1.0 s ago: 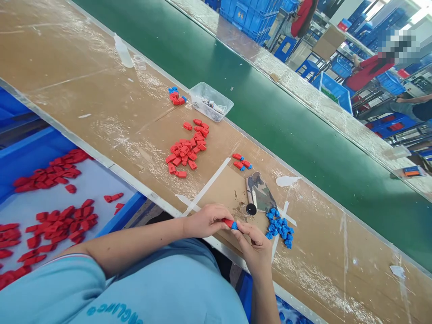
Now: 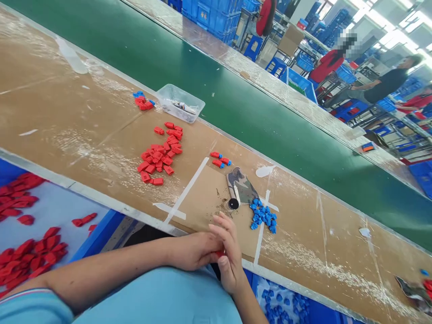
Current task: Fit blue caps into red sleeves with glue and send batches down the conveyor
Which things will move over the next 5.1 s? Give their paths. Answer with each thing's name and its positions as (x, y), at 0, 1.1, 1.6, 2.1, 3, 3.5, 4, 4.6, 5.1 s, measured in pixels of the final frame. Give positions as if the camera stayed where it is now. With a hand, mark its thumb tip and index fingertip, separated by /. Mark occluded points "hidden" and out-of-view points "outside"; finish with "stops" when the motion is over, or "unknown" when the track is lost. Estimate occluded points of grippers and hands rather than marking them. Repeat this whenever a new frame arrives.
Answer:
red plastic sleeve: hidden hidden (195, 197) (214, 210) (212, 212) (213, 212) (212, 214) (211, 220) (218, 244)
blue plastic cap: hidden hidden (252, 223) (241, 209) (237, 206) (224, 215) (217, 216) (215, 221) (221, 249)
left hand: (221, 257)/(226, 260) (167, 174)/(173, 176) (193, 200)/(198, 197) (213, 215)/(217, 209) (212, 217)/(217, 213) (211, 216)/(216, 213) (213, 217)/(219, 213) (215, 224)/(217, 224) (218, 250)/(212, 250)

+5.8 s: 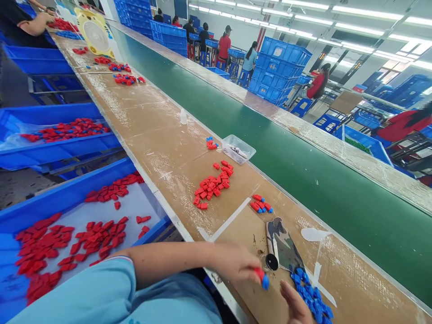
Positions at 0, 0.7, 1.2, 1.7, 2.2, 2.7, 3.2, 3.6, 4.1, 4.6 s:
red plastic sleeve: (259, 274) (269, 216) stops
blue plastic cap: (265, 282) (273, 212) (273, 212) (273, 212) hidden hidden hidden hidden hidden hidden
red plastic sleeve: hidden hidden hidden (230, 203) (238, 235) (249, 259) (249, 259) (248, 259) (249, 258) (249, 265)
blue plastic cap: hidden hidden (298, 295) (307, 312) (285, 292) (282, 279) (279, 269) (279, 267) (274, 273) (258, 271)
left hand: (256, 285)/(249, 280) (240, 206)/(241, 203) (225, 188)/(227, 186) (228, 205)/(233, 207) (237, 237)/(245, 238) (247, 265)/(256, 258) (249, 264)/(255, 264) (248, 265)/(256, 263) (250, 264)/(256, 262) (248, 269)/(258, 267)

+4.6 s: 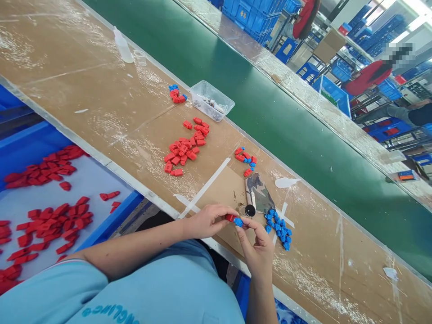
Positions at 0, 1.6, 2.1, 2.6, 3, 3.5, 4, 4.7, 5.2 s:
red plastic sleeve: (230, 218) (231, 261) (236, 245) (241, 161) hidden hidden hidden hidden hidden
blue plastic cap: (238, 221) hidden (242, 251) hidden hidden hidden hidden hidden hidden
red plastic sleeve: hidden hidden hidden hidden hidden (210, 174) (226, 206) (228, 213) (229, 213)
blue plastic cap: hidden hidden hidden hidden hidden (282, 235) (263, 221) (254, 214) (258, 216)
left hand: (229, 222)/(238, 218) (236, 269)/(235, 270) (237, 246)/(232, 248) (236, 167)/(236, 160) (198, 153)/(201, 153) (209, 176)/(211, 173) (228, 211)/(232, 208) (228, 219)/(234, 215) (229, 217)/(236, 215)
right hand: (239, 228)/(239, 219) (239, 267)/(226, 231) (259, 258)/(246, 230) (280, 236)/(281, 230) unknown

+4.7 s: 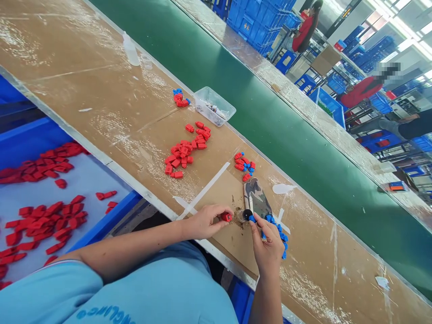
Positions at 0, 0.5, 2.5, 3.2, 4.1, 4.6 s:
red plastic sleeve: (226, 217) (228, 217) (228, 261) (237, 228) (229, 168) (229, 168)
blue plastic cap: (252, 219) (256, 220) hidden (242, 233) (234, 170) (234, 170)
left hand: (226, 223)/(232, 219) (227, 221)/(235, 219) (226, 267)/(219, 265) (236, 234)/(229, 233) (206, 203)/(210, 200) (182, 183)/(185, 183)
right hand: (253, 223)/(252, 215) (256, 224)/(257, 217) (233, 260)/(221, 232) (260, 255)/(251, 233) (261, 234)/(265, 235) unknown

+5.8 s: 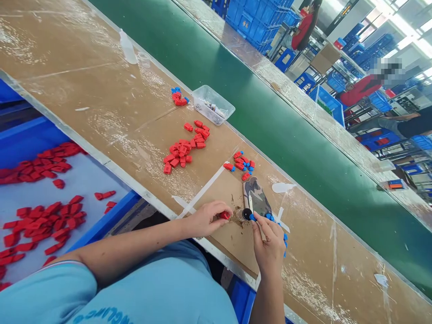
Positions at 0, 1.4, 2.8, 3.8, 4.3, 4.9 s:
red plastic sleeve: (225, 215) (228, 219) (231, 261) hidden hidden hidden
blue plastic cap: (252, 217) (235, 223) hidden hidden hidden hidden
red plastic sleeve: hidden hidden hidden hidden (205, 177) (219, 208)
left hand: (226, 220)/(231, 219) (229, 223)/(233, 221) (233, 266)/(234, 272) (214, 170)/(218, 163) (207, 180)/(207, 175) (220, 211)/(219, 205)
right hand: (255, 222)/(252, 213) (235, 228)/(234, 221) (240, 270)/(221, 232) unknown

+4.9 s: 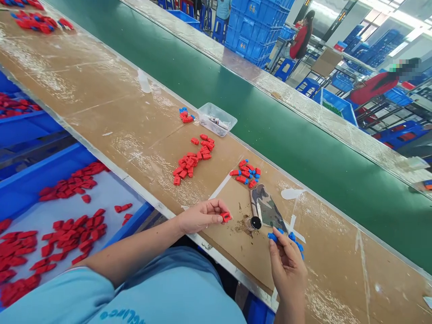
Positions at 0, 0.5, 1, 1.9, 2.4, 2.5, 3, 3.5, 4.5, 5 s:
red plastic sleeve: (225, 216) (236, 229) (235, 228) (236, 230) (234, 231) (234, 233) (235, 237) (239, 272) (241, 270) (236, 187)
blue plastic cap: (273, 237) (262, 226) (260, 225) (251, 234) (241, 235) (241, 237) (242, 241) hidden hidden (240, 189)
left hand: (226, 219)/(226, 213) (239, 237)/(241, 229) (238, 238)/(240, 230) (236, 238)/(238, 231) (234, 237)/(237, 234) (234, 237)/(237, 236) (236, 242)/(235, 244) (239, 284)/(233, 283) (244, 278)/(236, 281) (237, 189)/(234, 191)
right hand: (271, 243)/(271, 231) (265, 230)/(261, 221) (263, 230)/(259, 220) (253, 239)/(253, 231) (242, 240)/(241, 233) (241, 241)/(240, 235) (242, 247)/(242, 242) (252, 269)/(234, 236) (256, 253)/(238, 230) (272, 249)/(273, 248)

